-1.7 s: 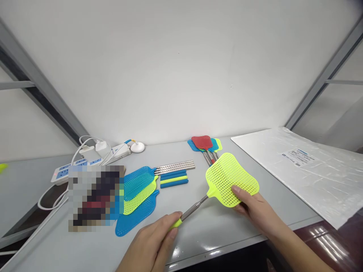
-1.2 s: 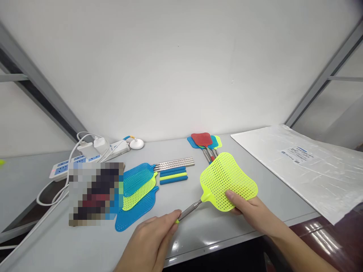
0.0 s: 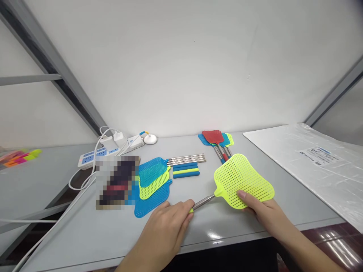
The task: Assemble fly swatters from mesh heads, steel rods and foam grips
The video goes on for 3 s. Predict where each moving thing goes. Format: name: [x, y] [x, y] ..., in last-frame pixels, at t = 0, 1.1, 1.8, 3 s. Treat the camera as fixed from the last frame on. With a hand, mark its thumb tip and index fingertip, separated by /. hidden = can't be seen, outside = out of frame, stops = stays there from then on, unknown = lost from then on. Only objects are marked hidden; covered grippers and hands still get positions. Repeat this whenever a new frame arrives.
neon yellow fly swatter with telescopic steel rod: [225, 190] [280, 185] [287, 181] [308, 191]
left hand: [190, 216]/[196, 209] [194, 221]/[200, 221] [192, 221]/[199, 212] [153, 216]/[163, 206]
right hand: [237, 189]/[228, 182] [243, 193]/[240, 214] [214, 202]/[227, 218] [275, 179]/[282, 203]

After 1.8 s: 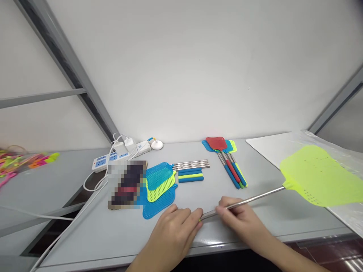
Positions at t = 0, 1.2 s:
neon yellow fly swatter with telescopic steel rod: [286, 186] [305, 195]
left hand: [198, 222]/[204, 214] [162, 215]/[171, 206]
right hand: [218, 204]/[231, 220] [276, 184]/[283, 207]

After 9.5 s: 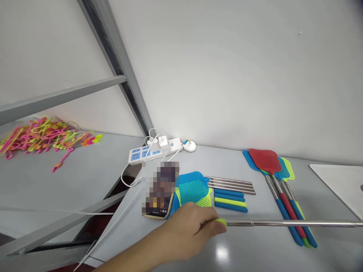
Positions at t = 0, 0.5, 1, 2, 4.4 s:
neon yellow fly swatter with telescopic steel rod: [318, 223] [315, 204] [310, 210] [322, 192] hidden
left hand: [224, 223]/[207, 236] [234, 207]/[217, 216] [261, 217]/[257, 254] [181, 251]/[181, 222] [152, 233]/[156, 213]

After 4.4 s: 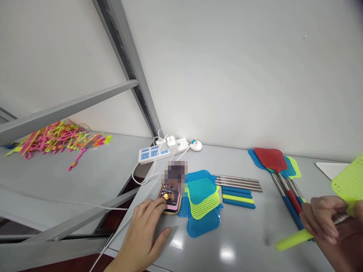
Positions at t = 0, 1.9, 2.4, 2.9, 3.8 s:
neon yellow fly swatter with telescopic steel rod: hidden hidden [243, 184] [249, 181] [302, 165]
left hand: [165, 226]/[168, 207] [181, 195]/[182, 183] [213, 173]/[213, 176] [211, 174]/[206, 163] [232, 200]/[241, 192]

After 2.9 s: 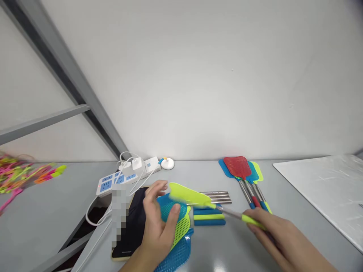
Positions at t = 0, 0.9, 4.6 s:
neon yellow fly swatter with telescopic steel rod: [206, 203] [255, 175] [248, 178]
left hand: [174, 199]/[170, 187] [200, 225]/[208, 213] [133, 250]/[135, 224]
right hand: [250, 227]/[243, 226] [273, 210]/[266, 197] unknown

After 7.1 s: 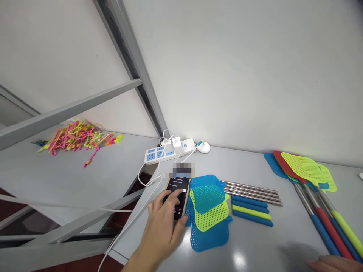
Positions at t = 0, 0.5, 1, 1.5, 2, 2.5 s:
left hand: [183, 215]/[182, 194] [194, 224]/[192, 209] [261, 233]/[254, 205] [245, 213]/[236, 190] [248, 220]/[239, 198] [248, 224]/[239, 201]

